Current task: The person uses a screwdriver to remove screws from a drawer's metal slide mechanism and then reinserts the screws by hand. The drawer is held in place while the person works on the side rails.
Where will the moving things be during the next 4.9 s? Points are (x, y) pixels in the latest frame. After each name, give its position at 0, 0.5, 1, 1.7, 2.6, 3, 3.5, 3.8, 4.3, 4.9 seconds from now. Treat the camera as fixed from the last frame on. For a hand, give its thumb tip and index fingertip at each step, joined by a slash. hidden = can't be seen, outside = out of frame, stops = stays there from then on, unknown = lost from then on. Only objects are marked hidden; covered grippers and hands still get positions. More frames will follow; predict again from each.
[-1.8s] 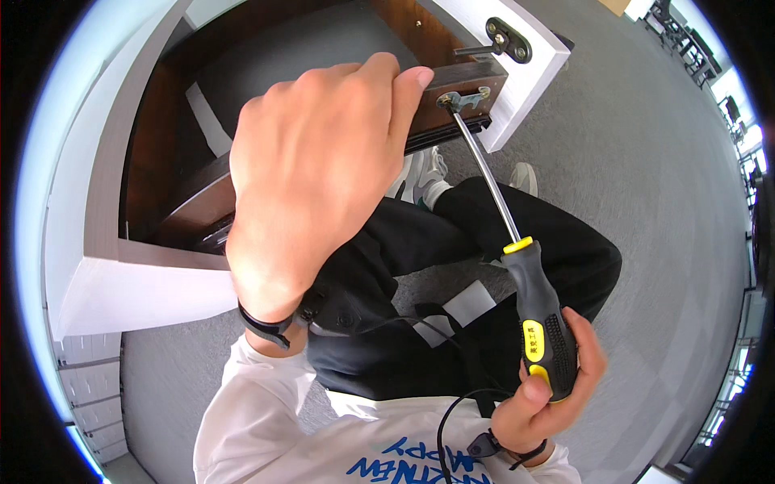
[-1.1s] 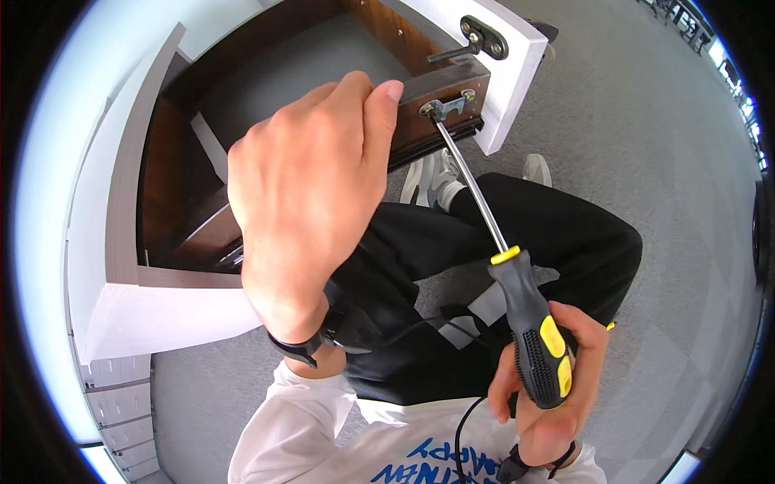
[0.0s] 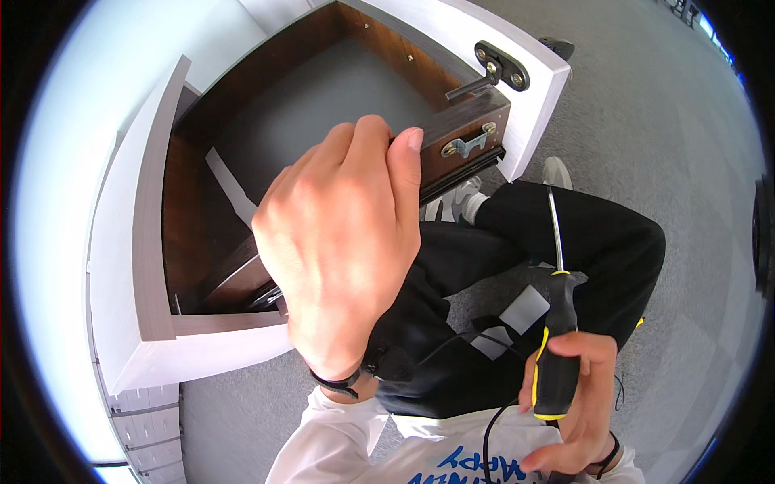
black and yellow screwdriver: (561, 290) (590, 324) (576, 301) (564, 305) (551, 307) (538, 317) (574, 312) (585, 305) (566, 305) (574, 307)
small brass screw: (449, 150) (449, 150) (449, 150) (452, 155) (452, 155) (455, 151) (469, 147) (480, 150) (467, 149) (465, 155)
left hand: (396, 130)/(370, 167) (399, 130)/(369, 170) (413, 171)/(376, 155) (421, 166)/(378, 151) (423, 169)/(374, 145) (431, 170)/(378, 141) (554, 366)/(558, 321) (616, 335)/(607, 328) (608, 335)/(592, 319) (608, 348)/(594, 321)
right hand: (526, 456)/(563, 342) (613, 460)/(631, 358) (600, 417)/(632, 336) (596, 418)/(619, 338) (549, 454)/(596, 353) (532, 401)/(529, 383) (546, 430)/(617, 348) (570, 441)/(647, 334) (560, 392)/(594, 382) (578, 412)/(617, 378)

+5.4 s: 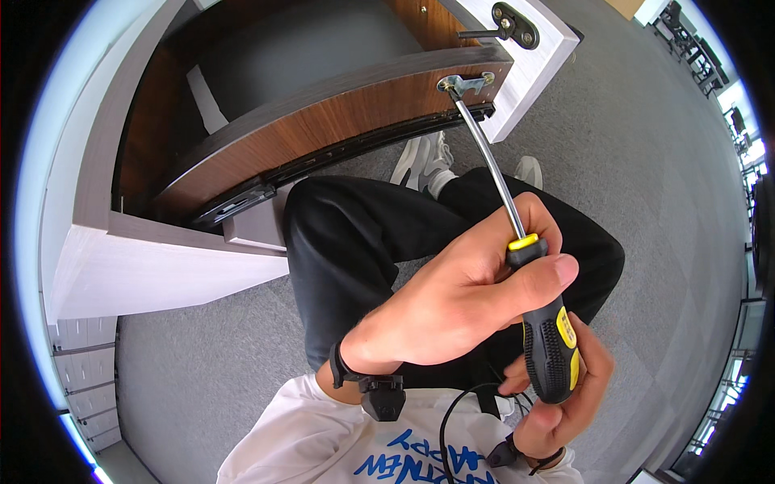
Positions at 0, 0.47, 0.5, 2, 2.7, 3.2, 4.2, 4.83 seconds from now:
black and yellow screwdriver: (526, 249) (511, 257) (512, 257) (523, 247) (511, 255) (529, 242) (510, 255) (519, 255)
left hand: (572, 266)/(550, 266) (545, 270)/(532, 266) (546, 267)/(534, 264) (573, 281)/(545, 273) (546, 285)/(538, 273) (555, 280)/(546, 255) (554, 276)/(536, 265) (558, 306)/(543, 270)
right hand: (524, 418)/(583, 316) (472, 381)/(482, 374) (475, 384)/(505, 366) (517, 359)/(546, 362) (482, 405)/(508, 390) (523, 370)/(553, 354) (465, 395)/(532, 359) (487, 409)/(532, 366)

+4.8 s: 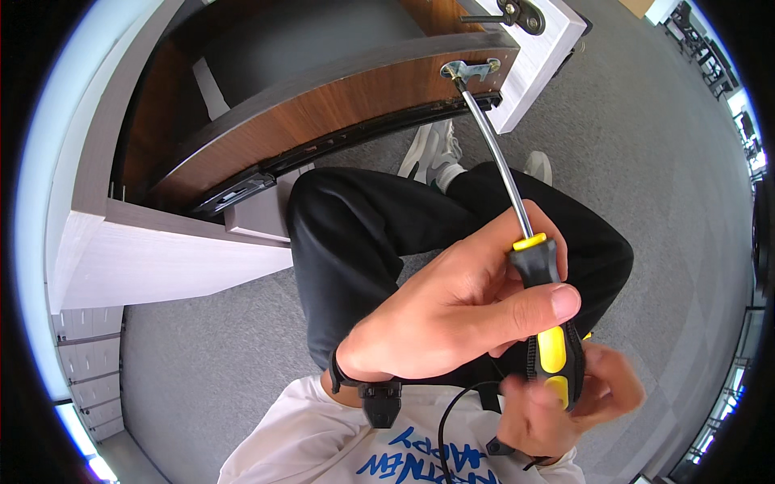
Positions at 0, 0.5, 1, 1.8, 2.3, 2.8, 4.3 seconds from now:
black and yellow screwdriver: (532, 249) (536, 252) (534, 251) (539, 250) (528, 252) (525, 249) (501, 273)
small brass screw: (453, 73) (452, 75) (453, 76) (455, 75) (453, 78) (444, 88) (206, 345)
left hand: (572, 304)/(556, 266) (560, 314)/(574, 236) (550, 319)/(568, 232) (558, 311)/(576, 225) (557, 280)/(578, 247) (423, 84)/(495, 106) (226, 345)/(243, 344)
right hand: (493, 410)/(542, 367) (530, 375)/(529, 374) (546, 411)/(604, 320) (522, 369)/(558, 347) (520, 378)/(516, 364) (519, 355)/(530, 346) (542, 321)/(537, 309)

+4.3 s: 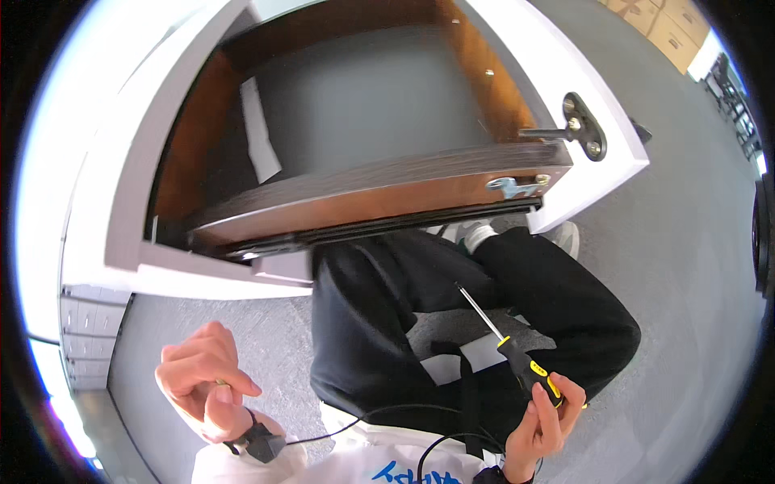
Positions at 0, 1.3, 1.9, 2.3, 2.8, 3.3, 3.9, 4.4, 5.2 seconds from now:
black and yellow screwdriver: (507, 347) (481, 358) (480, 355) (504, 355) (560, 360) (587, 338) (583, 334) (584, 334) (571, 332)
small brass screw: (223, 384) (81, 217) stops
small brass screw: (542, 179) (542, 179) (542, 179) (542, 179) (542, 179) (542, 179) (542, 179) (528, 171) (535, 164)
silver metal bracket: (517, 188) (517, 188) (517, 188) (517, 188) (517, 188) (508, 182) (504, 179) (501, 176) (511, 168)
left hand: (241, 388)/(254, 382) (83, 202)/(86, 194) (92, 219)/(92, 214) (138, 423)/(136, 390) (451, 207)/(492, 140) (465, 188)/(486, 138) (470, 188)/(485, 134) (473, 188)/(484, 132) (484, 184)/(496, 130)
right hand: (536, 399)/(534, 387) (524, 399)/(523, 380) (525, 396)/(518, 383) (526, 404)/(556, 384) (586, 416)/(608, 385) (586, 422)/(624, 392) (584, 422)/(621, 392) (578, 424)/(620, 396) (538, 418)/(573, 409)

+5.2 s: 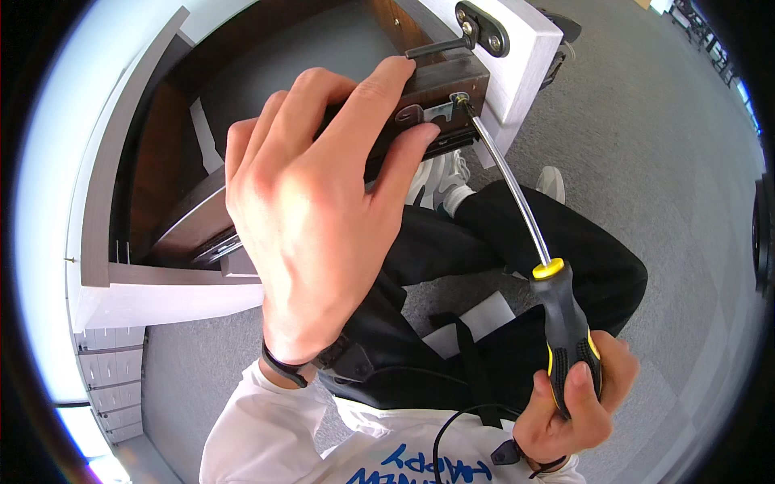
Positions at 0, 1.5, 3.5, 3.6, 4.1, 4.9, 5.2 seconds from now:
black and yellow screwdriver: (550, 275) (546, 270) (551, 255) (549, 257) (533, 258) (533, 254) (536, 242)
small brass screw: (461, 100) (461, 100) (444, 100) (445, 101) (444, 97) (447, 95) (438, 89)
left hand: (405, 134)/(396, 75) (589, 332)/(558, 309) (586, 350)/(576, 301) (593, 335)/(576, 303) (576, 318)/(567, 290) (581, 305)/(556, 279) (587, 290)/(569, 279)
right hand: (535, 378)/(565, 364) (540, 400)/(601, 354) (567, 383)/(593, 385) (547, 390)/(601, 370) (530, 390)/(564, 386) (527, 380)/(565, 366) (534, 391)/(602, 336)

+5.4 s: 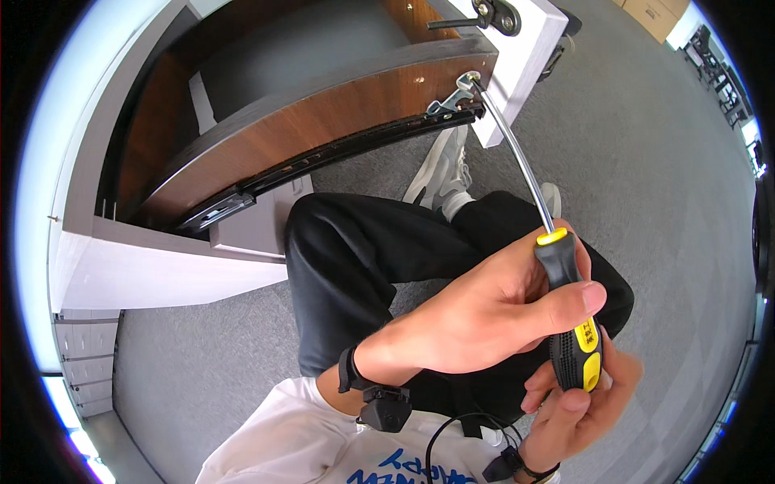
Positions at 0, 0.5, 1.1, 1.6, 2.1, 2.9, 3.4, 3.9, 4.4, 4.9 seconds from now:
black and yellow screwdriver: (553, 243) (534, 239) (595, 324) (551, 316) (540, 323) (547, 332) (538, 326) (564, 268) (548, 246) (551, 250)
silver metal bracket: (454, 98) (454, 98) (454, 98) (454, 98) (443, 100) (436, 102) (436, 102) (448, 93) stops
left hand: (600, 290)/(583, 283) (587, 289)/(559, 306) (461, 294)/(448, 274) (424, 168)/(425, 137) (421, 148)/(446, 119) (434, 188)/(425, 189) (427, 161)/(428, 104) (423, 107)/(465, 17) (426, 108)/(468, 18) (423, 108)/(461, 16)
right hand: (571, 402)/(601, 327) (483, 391)/(570, 370) (585, 371)/(603, 331) (556, 364)/(568, 329) (550, 369)/(559, 337) (550, 379)/(564, 349) (543, 378)/(561, 344) (555, 359)/(592, 310) (551, 332)/(586, 287) (547, 337)/(582, 291)

